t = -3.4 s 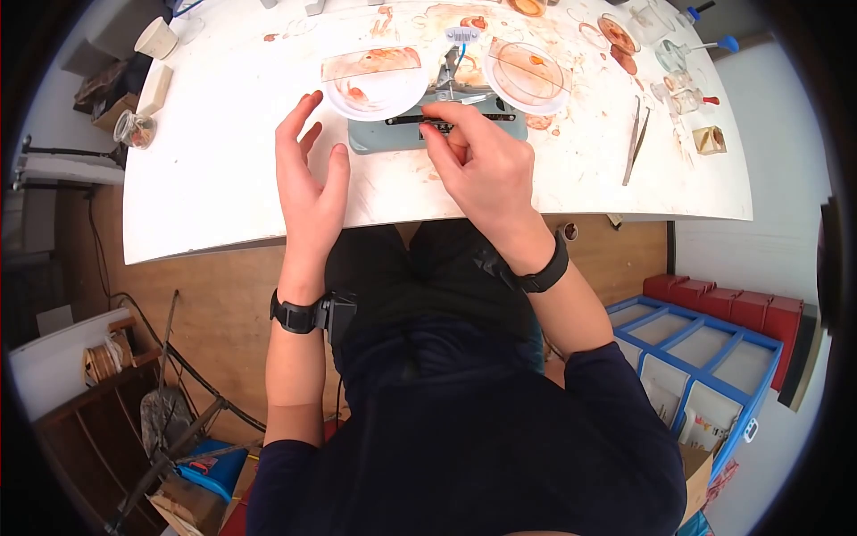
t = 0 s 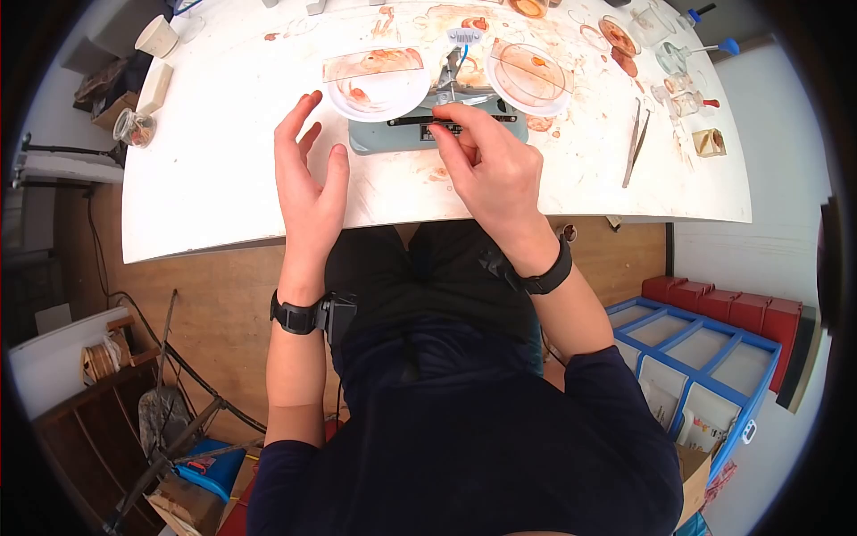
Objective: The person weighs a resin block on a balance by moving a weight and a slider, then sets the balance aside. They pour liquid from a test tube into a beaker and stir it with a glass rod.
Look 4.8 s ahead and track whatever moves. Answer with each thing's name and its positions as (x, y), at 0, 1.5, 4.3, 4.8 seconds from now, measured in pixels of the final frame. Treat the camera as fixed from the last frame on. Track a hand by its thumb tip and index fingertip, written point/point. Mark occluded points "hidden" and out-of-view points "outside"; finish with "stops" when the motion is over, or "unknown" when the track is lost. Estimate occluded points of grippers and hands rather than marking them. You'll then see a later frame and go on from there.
right hand: (438, 131)/(442, 117) (480, 188)/(493, 186) unknown

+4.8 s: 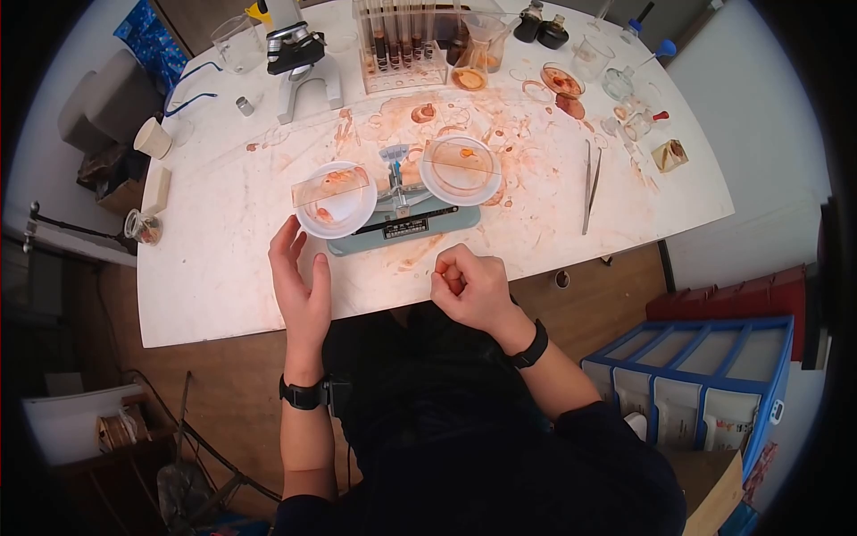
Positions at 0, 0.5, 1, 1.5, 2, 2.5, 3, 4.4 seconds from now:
right hand: (435, 274)/(443, 273) (435, 274)/(443, 273) (427, 262)/(436, 259) (400, 238)/(399, 222) (391, 232)/(390, 218) stops

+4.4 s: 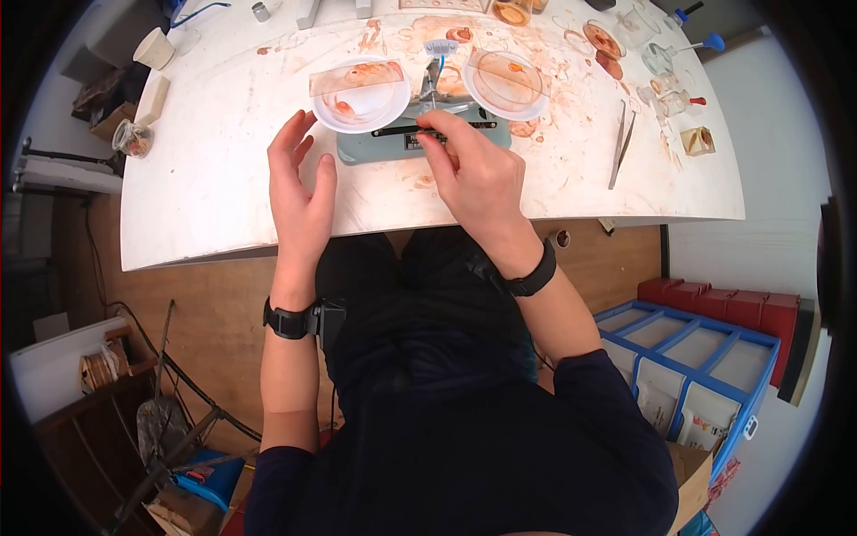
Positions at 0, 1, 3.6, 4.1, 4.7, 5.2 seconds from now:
left hand: (325, 156)/(299, 113) (327, 155)/(301, 113) (358, 163)/(351, 187) (359, 163)/(352, 187) (360, 165)/(353, 187) (368, 172)/(356, 192)

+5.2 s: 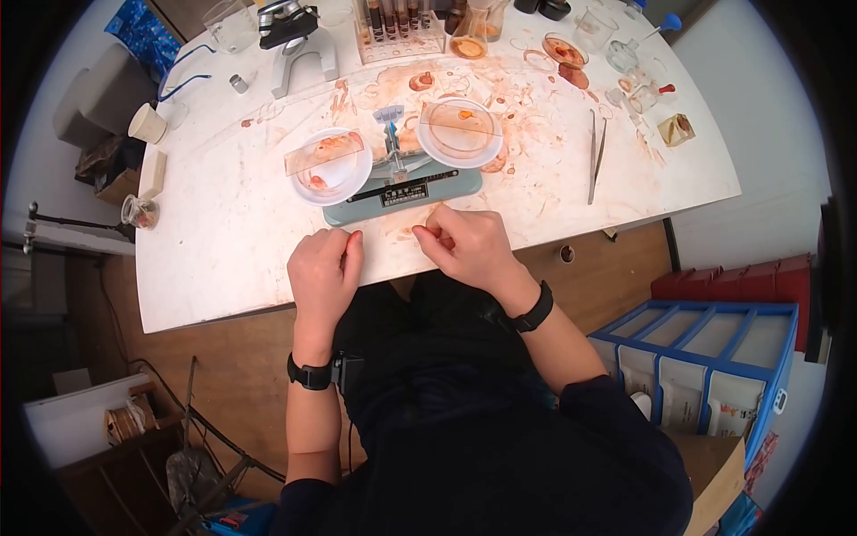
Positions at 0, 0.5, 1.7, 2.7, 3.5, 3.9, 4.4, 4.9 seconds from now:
left hand: (352, 233)/(344, 252) (352, 234)/(344, 253) (356, 236)/(346, 250) (356, 234)/(344, 251) (356, 234)/(345, 252) (354, 235)/(345, 250) (357, 233)/(354, 231) (359, 232)/(353, 225)
right hand: (417, 232)/(439, 236) (418, 232)/(440, 236) (416, 221)/(428, 211) (396, 197)/(390, 180) stops

